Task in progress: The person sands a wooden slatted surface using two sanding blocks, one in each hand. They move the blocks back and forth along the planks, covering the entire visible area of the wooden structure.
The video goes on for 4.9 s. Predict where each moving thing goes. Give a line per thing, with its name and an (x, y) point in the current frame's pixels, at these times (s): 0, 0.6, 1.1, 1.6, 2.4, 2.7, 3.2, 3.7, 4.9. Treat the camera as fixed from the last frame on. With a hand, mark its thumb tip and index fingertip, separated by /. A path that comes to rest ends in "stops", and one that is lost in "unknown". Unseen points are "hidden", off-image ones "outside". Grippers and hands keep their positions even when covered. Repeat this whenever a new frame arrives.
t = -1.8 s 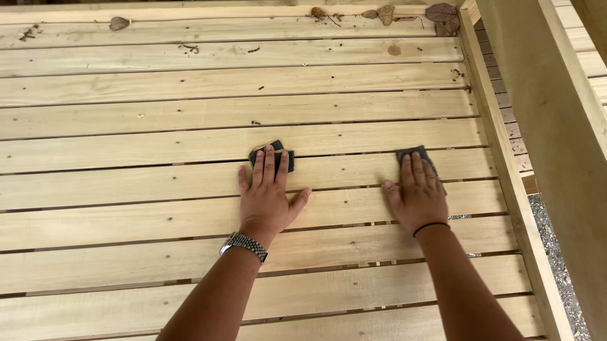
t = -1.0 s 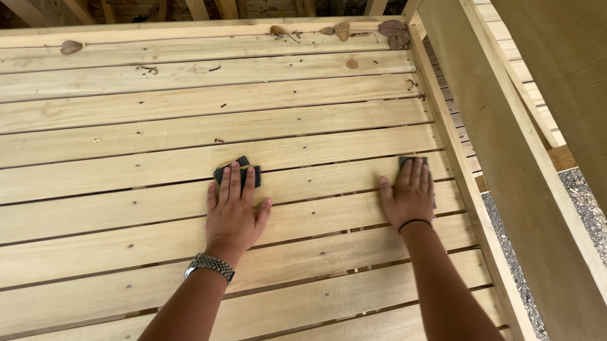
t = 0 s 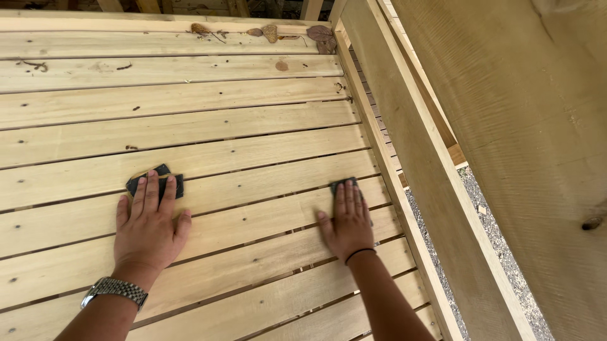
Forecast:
folded black sandpaper with tan backing: (345, 191) (369, 173) (276, 209) (321, 222) (372, 223) (276, 257) (300, 244) (334, 233) (263, 246)
left hand: (187, 211)/(170, 179) (190, 212)/(171, 178) (191, 211)/(169, 177) (199, 210)/(170, 174) (226, 303)/(222, 256) (226, 302)/(228, 259) (223, 290)/(221, 259) (116, 331)/(95, 291) outside/(60, 307)
right hand: (317, 206)/(341, 183) (347, 191)/(369, 170) (245, 237)/(268, 203) (285, 246)/(318, 219) (340, 235)/(367, 212) (240, 290)/(273, 240) (267, 280)/(297, 246) (294, 245)/(333, 220) (219, 261)/(266, 231)

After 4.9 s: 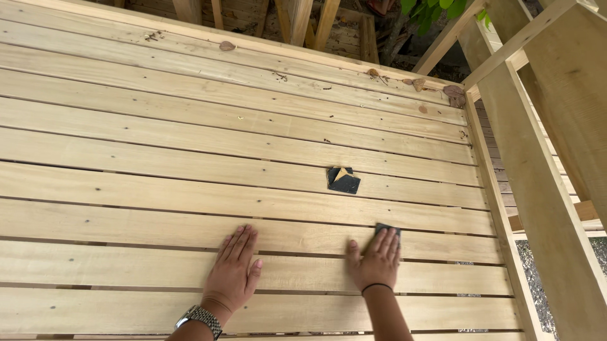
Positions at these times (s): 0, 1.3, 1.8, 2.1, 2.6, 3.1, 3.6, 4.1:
folded black sandpaper with tan backing: (387, 237) (301, 255) (261, 230) (341, 239) (323, 231) (266, 233) (314, 223) (353, 246)
left hand: (259, 259)/(252, 231) (256, 260)/(265, 254) (290, 258)/(266, 234) (373, 277)/(350, 237) (361, 261)/(330, 226) (307, 259)/(276, 229) (348, 257)/(327, 221) (375, 285)/(361, 243)
right hand: (352, 238)/(388, 227) (332, 253)/(328, 245) (430, 280)/(449, 262) (422, 287)/(438, 269) (443, 287)/(461, 268) (451, 290)/(465, 273) (480, 289)/(493, 291) (482, 288)/(490, 292)

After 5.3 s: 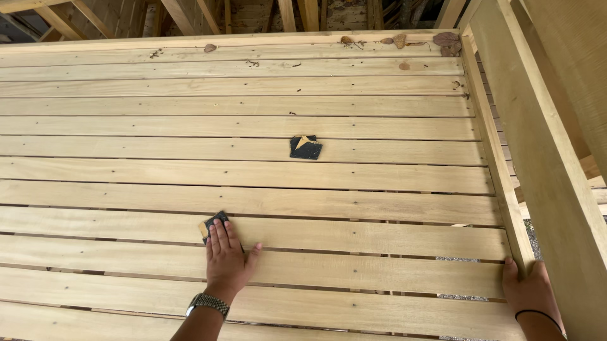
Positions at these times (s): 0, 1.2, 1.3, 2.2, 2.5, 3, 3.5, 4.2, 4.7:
folded black sandpaper with tan backing: (216, 229) (310, 244) (331, 246) (382, 275) (366, 274) (381, 227) (379, 232) (351, 235) (357, 210)
left hand: (263, 243)/(230, 220) (322, 277)/(306, 238) (344, 280)/(325, 237) (333, 258)/(327, 257) (281, 248)/(276, 221) (286, 250)/(272, 218) stops
right hand: (506, 257)/(524, 271) (500, 255)/(517, 262) (501, 256)/(515, 266) (401, 285)/(410, 267) (377, 299)/(380, 285) (394, 243)/(400, 218) (388, 250)/(400, 261) (348, 243)/(355, 248) (340, 228)/(354, 196)

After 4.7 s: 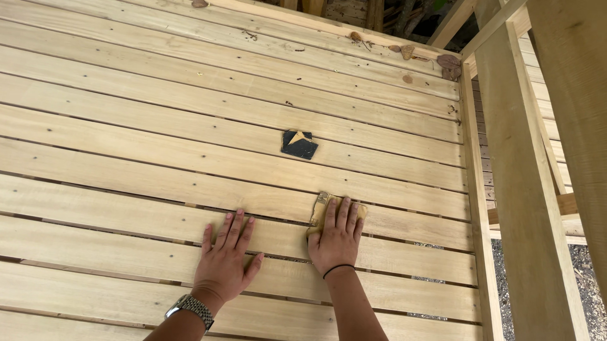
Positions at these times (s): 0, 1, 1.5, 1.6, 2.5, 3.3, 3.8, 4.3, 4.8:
folded black sandpaper with tan backing: (338, 216) (315, 240) (301, 266) (370, 269) (322, 280) (372, 260) (314, 255) (297, 251) (352, 254)
left hand: (262, 254)/(250, 217) (252, 256)/(244, 219) (250, 252)/(243, 217) (250, 253)/(242, 217) (251, 247)/(242, 213) (259, 251)/(251, 212) (255, 255)/(250, 215) stops
right hand: (317, 232)/(337, 201) (294, 249)/(309, 219) (280, 275)/(300, 244) (350, 277)/(368, 251) (301, 292)/(322, 265) (356, 271)/(369, 245) (299, 258)/(322, 235) (292, 250)/(316, 225) (343, 249)/(372, 231)

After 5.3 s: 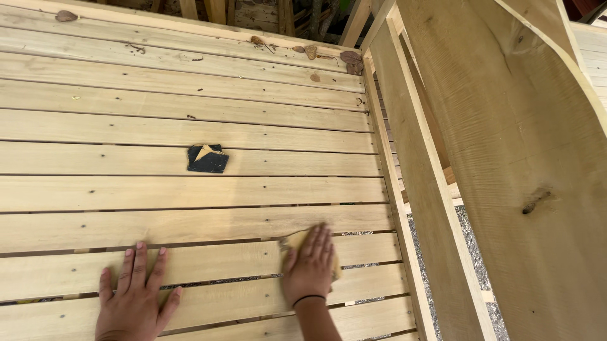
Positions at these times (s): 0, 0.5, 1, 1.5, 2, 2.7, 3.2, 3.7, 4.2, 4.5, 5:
folded black sandpaper with tan backing: (309, 253) (377, 259) (362, 285) (296, 305) (244, 310) (285, 293) (159, 308) (157, 309) (249, 298) (68, 335) (117, 321)
left hand: (180, 287)/(163, 246) (176, 288)/(160, 247) (176, 285)/(158, 245) (185, 293)/(179, 250) (179, 334)/(188, 290) outside/(67, 302) outside/(51, 311) outside outside outside outside
right hand: (293, 248)/(319, 227) (353, 252)/(376, 233) (340, 286)/(358, 261) (283, 310)/(300, 279) (233, 311)/(255, 278) (269, 289)/(296, 264) (147, 310)/(180, 273) (140, 306)/(173, 271) (221, 279)/(255, 256) outside/(74, 296) (93, 329)/(122, 285)

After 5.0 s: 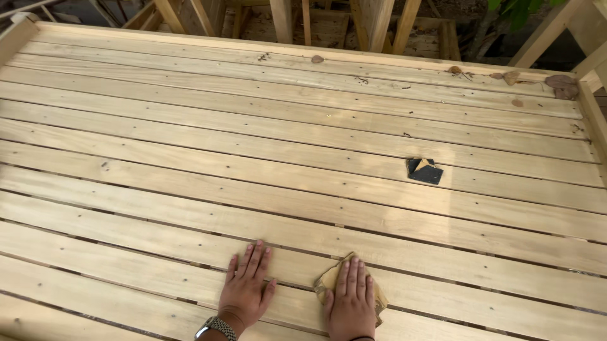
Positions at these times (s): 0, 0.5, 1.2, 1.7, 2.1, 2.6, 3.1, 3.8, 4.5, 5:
folded black sandpaper with tan backing: (350, 287) (513, 308) outside outside (382, 333) (394, 340) (418, 332) (398, 299) (418, 289) (507, 294)
left hand: (274, 279)/(266, 246) (276, 278)/(264, 244) (331, 311)/(325, 265) (323, 297)/(324, 263) (328, 304)/(327, 264) (328, 303)/(328, 264) (324, 298)/(329, 265) (331, 285)/(329, 246) (330, 266)/(325, 233) (336, 257)/(334, 224)
right hand: (332, 288)/(353, 260) (470, 281)/(498, 279) (479, 340)/(517, 331) outside (363, 334)/(386, 305) (386, 338)/(409, 312) (401, 328)/(429, 307) (382, 299)/(406, 276) (398, 283)/(421, 263) (481, 274)/(509, 262)

